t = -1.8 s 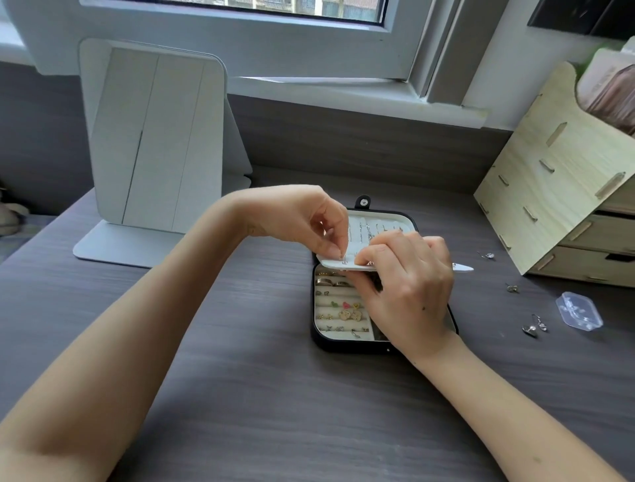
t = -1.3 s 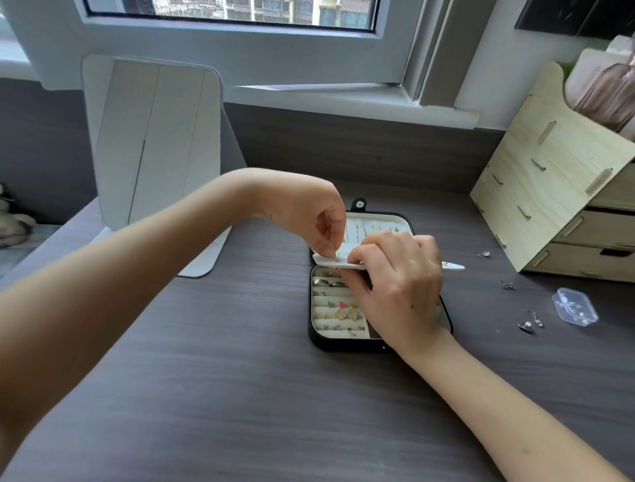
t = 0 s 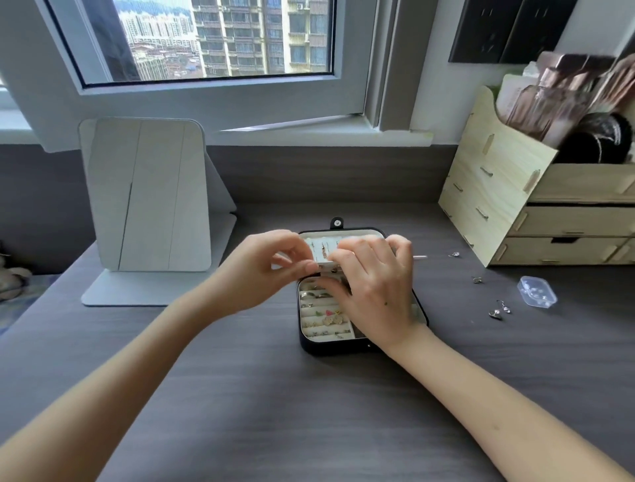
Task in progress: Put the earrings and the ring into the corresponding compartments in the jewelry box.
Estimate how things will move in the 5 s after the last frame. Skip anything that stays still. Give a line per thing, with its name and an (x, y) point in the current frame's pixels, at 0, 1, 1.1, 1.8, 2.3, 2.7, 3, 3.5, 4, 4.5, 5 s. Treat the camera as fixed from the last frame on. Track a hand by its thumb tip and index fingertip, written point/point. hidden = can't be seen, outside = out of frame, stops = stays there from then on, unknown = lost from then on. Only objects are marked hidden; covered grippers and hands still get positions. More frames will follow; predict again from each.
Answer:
black jewelry box: (352, 296) (357, 282) stops
white square stud earring: (495, 315) (492, 313) (488, 309) (328, 222) (320, 226) (319, 241) (320, 246) (320, 252) (322, 254) (335, 237) (334, 235)
left hand: (318, 265)/(311, 266) (307, 208)/(304, 203) (309, 207)/(306, 203) (326, 215)/(325, 222) (324, 220)/(320, 226) (322, 237)/(323, 240) (324, 242)/(325, 243) (324, 246)/(326, 247) (319, 234)/(324, 237) (311, 213)/(315, 223) (312, 216)/(315, 225)
right hand: (315, 265)/(336, 255) (488, 306)/(489, 301) (486, 303)/(488, 305) (325, 223)/(327, 222) (317, 228)/(317, 222) (317, 242)/(319, 239) (318, 251)/(322, 249) (319, 257)/(323, 257) (320, 257)/(323, 257) (334, 239)/(337, 240) (331, 234)/(351, 229)

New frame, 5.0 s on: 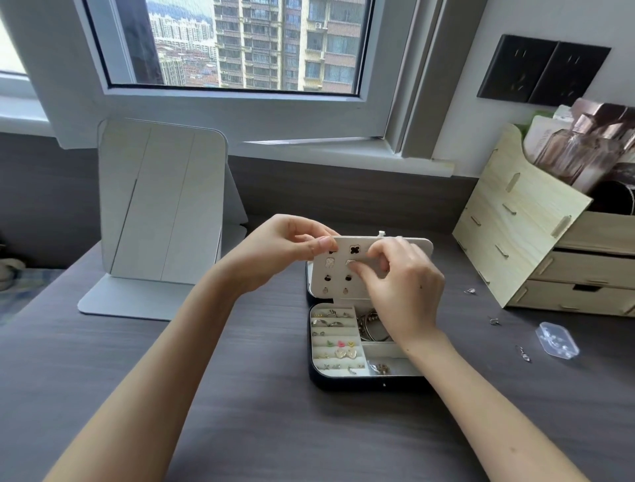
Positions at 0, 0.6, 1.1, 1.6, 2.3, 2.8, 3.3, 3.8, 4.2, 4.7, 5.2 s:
left hand: (334, 242)/(336, 251) (337, 276)/(340, 282) (354, 290)/(355, 297) (357, 293)/(356, 298) (355, 293)/(358, 299) (359, 301)/(361, 301) (355, 303)/(356, 301) (358, 290)/(356, 295) (350, 290)/(344, 294) (354, 286)/(353, 299) (350, 267)/(351, 266)
right hand: (349, 262)/(371, 258) (354, 286)/(378, 291) (356, 290)/(378, 294) (357, 290)/(377, 295) (356, 290)/(377, 295) (357, 292)/(377, 295) (359, 290)/(377, 296) (358, 290)/(378, 296) (357, 291)/(378, 296) (357, 289)/(377, 296) (392, 281)/(408, 260)

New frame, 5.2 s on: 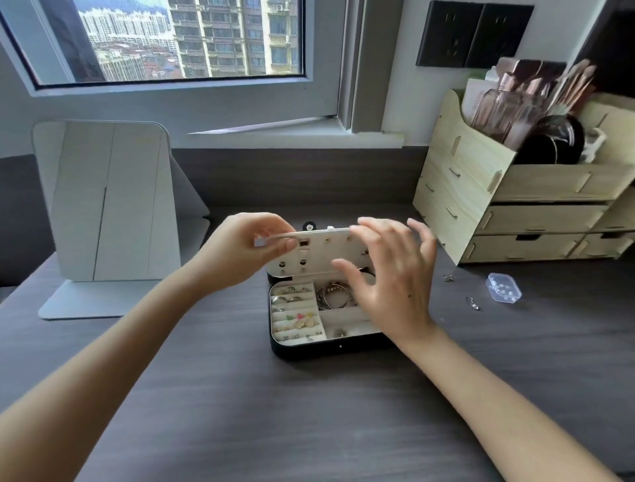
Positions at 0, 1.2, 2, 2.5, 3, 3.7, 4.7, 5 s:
small metal stud earring: (450, 278) (308, 292) (290, 307) stops
small metal stud earring: (446, 277) (446, 277) (446, 277) (444, 277) (443, 277) (300, 305) stops
left hand: (298, 241)/(300, 241) (268, 258)/(262, 218) (270, 266)/(262, 221) stops
right hand: (338, 249)/(353, 229) (303, 290)/(305, 295) (286, 303)/(293, 300) (408, 253)/(404, 263) (442, 271)/(443, 271) (292, 304)/(303, 302) (425, 254)/(429, 251) (436, 252)/(433, 254)

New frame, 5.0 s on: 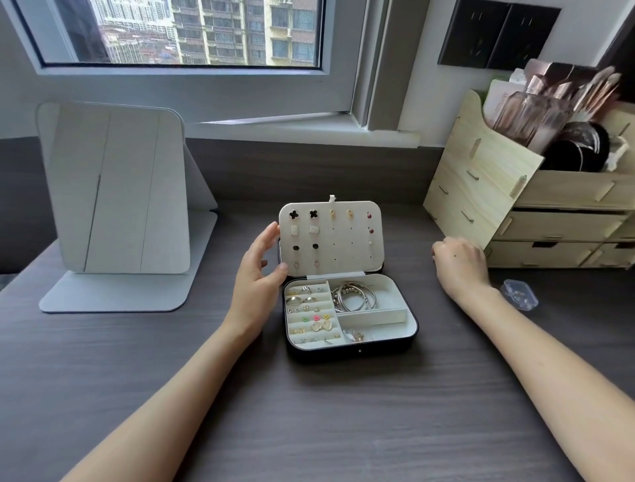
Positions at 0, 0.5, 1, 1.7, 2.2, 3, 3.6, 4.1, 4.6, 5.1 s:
silver dangling hook earring: (434, 257) (343, 234) (335, 235) (336, 234) (334, 242) stops
silver dangling hook earring: (490, 311) (490, 311) (490, 311) (490, 311) (490, 311) (453, 290) (352, 240) (356, 231) (350, 228) (353, 231)
left hand: (286, 266)/(279, 221) (287, 257)/(282, 228) stops
right hand: (449, 256)/(446, 258) (350, 230)/(345, 242) (351, 227)/(345, 233) (347, 228)/(344, 237) (415, 246)/(412, 253) (457, 285)/(452, 293) (360, 230)/(354, 236) (366, 225)/(360, 235) stops

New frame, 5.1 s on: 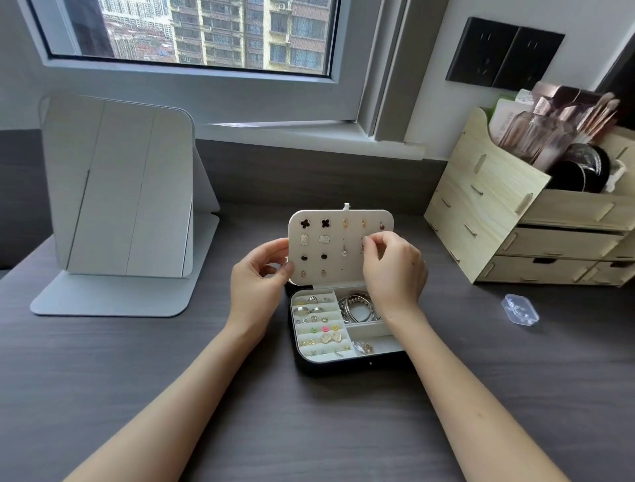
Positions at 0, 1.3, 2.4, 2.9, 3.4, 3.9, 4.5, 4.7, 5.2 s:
black jewelry box: (348, 292) (348, 292) (346, 295) (344, 302) (343, 305) (344, 301) (353, 298) stops
silver dangling hook earring: (363, 241) (357, 242) (387, 259) stops
small clear plastic case: (520, 310) (520, 310) (425, 289) (395, 344) stops
left hand: (292, 265)/(294, 239) (291, 266)/(294, 243) (289, 263)/(290, 240) (288, 267)/(288, 248) (287, 272)/(278, 249) (297, 254)/(287, 234) (298, 242)/(298, 213) stops
right hand: (373, 235)/(368, 244) (372, 236)/(367, 242) (418, 303)/(418, 277) (393, 359)/(376, 336) (385, 256)/(387, 249) (378, 255)/(362, 236) (352, 217)/(343, 205) (359, 203)/(345, 201) (357, 213)/(352, 209)

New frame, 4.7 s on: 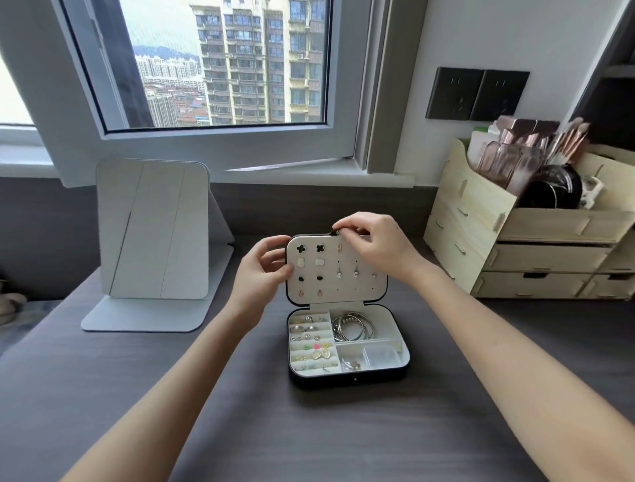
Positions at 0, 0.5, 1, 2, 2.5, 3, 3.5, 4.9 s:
black jewelry box: (343, 312) (344, 313) (343, 314) (349, 340) (344, 336) (342, 335) (345, 338) (355, 250)
left hand: (295, 265)/(292, 240) (293, 266)/(292, 241) (293, 276)/(289, 241) (299, 369)/(317, 354) (328, 378)/(318, 355) (325, 384)/(321, 343) (331, 387)/(311, 325) (335, 273)/(327, 242)
right hand: (343, 229)/(332, 228) (342, 237)/(338, 234) (344, 248)/(343, 243) (365, 373)/(360, 367) (352, 380)/(338, 323) (349, 375)/(337, 331) (356, 383)/(356, 318) (377, 271)/(379, 234)

